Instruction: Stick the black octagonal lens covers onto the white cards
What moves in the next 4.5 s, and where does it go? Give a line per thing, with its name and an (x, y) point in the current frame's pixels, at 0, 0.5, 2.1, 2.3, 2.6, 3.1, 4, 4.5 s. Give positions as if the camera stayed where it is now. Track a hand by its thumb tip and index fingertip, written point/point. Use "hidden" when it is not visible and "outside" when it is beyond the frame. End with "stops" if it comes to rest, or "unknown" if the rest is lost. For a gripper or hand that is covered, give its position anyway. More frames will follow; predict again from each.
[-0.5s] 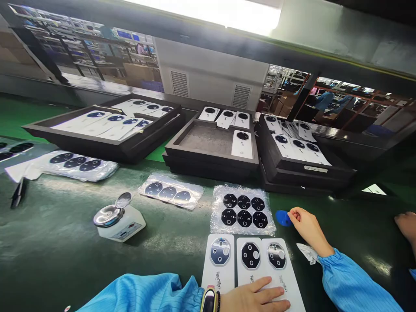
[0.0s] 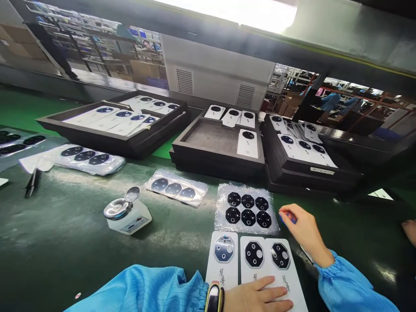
blue octagonal protective film: (224, 250) (224, 250) (221, 250) (220, 251) (221, 265) (246, 263) (290, 219) (290, 219)
left hand: outside outside/(270, 309) unknown
right hand: (279, 211)/(276, 215) (226, 232)/(225, 239) (237, 242)/(224, 248) (237, 250)/(225, 254) (237, 267)/(232, 276) (259, 248)/(262, 261) (301, 216)/(299, 219) (305, 246)/(303, 251)

